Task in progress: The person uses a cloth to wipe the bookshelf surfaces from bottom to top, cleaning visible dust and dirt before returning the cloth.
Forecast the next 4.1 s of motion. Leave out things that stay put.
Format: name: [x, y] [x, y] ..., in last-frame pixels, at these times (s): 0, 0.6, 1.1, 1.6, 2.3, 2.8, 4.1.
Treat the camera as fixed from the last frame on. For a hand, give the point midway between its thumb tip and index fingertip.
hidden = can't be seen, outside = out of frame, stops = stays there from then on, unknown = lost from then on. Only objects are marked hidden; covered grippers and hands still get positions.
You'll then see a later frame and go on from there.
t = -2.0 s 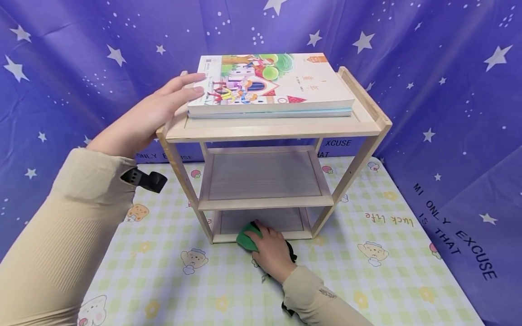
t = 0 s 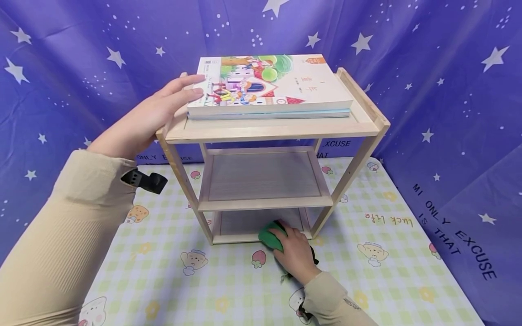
green cloth with black trim: [272, 236] [282, 236] [293, 240] [302, 246] [325, 249] [339, 250] [339, 227]
right hand: [279, 239] [289, 236] [298, 236] [306, 238] [330, 240] [346, 238] [357, 211]

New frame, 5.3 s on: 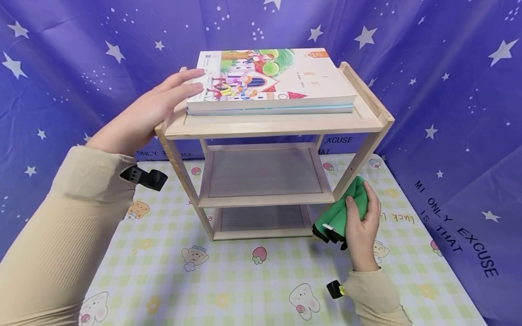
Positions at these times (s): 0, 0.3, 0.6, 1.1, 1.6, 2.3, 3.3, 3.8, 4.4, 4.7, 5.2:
green cloth with black trim: [341, 213] [337, 214] [336, 213] [335, 207] [332, 212] [329, 216] [322, 225] [320, 228] [321, 229] [326, 227] [332, 221]
right hand: [366, 188] [357, 190] [349, 193] [345, 192] [342, 197] [339, 202] [334, 212] [332, 216] [333, 217] [337, 215] [343, 208]

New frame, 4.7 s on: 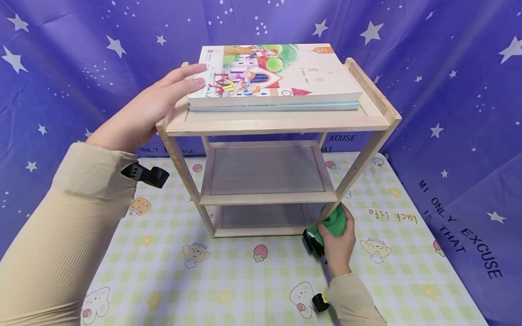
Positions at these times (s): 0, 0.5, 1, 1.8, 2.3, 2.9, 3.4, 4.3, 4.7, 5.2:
green cloth with black trim: [328, 225] [334, 220] [337, 218] [328, 233] [326, 238] [325, 242] [324, 246] [319, 243] [320, 238] [312, 231]
right hand: [339, 214] [345, 208] [347, 207] [339, 222] [337, 227] [335, 231] [335, 236] [329, 233] [329, 227] [320, 218]

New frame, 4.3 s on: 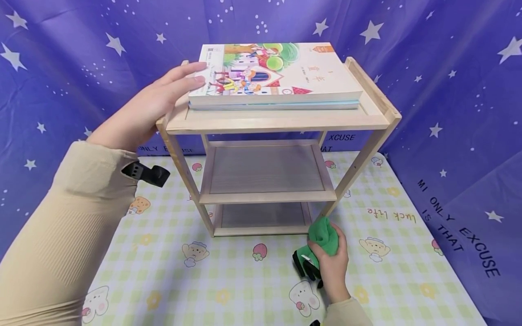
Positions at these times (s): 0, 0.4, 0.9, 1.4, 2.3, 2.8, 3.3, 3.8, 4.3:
green cloth with black trim: [319, 242] [320, 237] [312, 230] [297, 230] [272, 232] [268, 233] [266, 237] [261, 235] [253, 231]
right hand: [328, 232] [328, 226] [319, 217] [304, 215] [275, 218] [270, 221] [267, 226] [261, 223] [254, 215]

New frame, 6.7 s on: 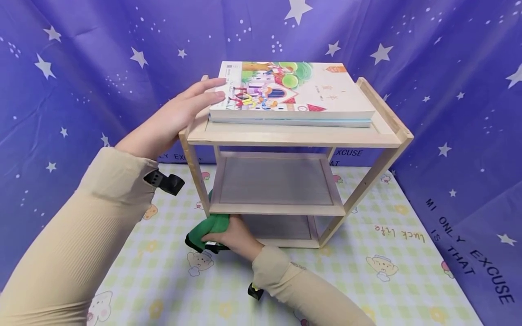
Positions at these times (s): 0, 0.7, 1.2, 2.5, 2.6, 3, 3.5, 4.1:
right hand: [214, 221] [208, 212] [210, 220] [216, 226] [216, 225] [214, 220] [213, 216] [217, 223]

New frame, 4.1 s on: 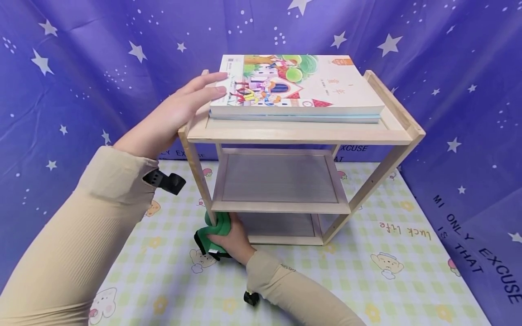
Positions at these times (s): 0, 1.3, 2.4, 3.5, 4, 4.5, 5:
green cloth with black trim: [214, 232] [228, 235] [239, 239] [240, 196] [223, 195] [223, 195] [238, 197]
right hand: [219, 221] [233, 228] [240, 233] [244, 185] [221, 191] [222, 201] [242, 205]

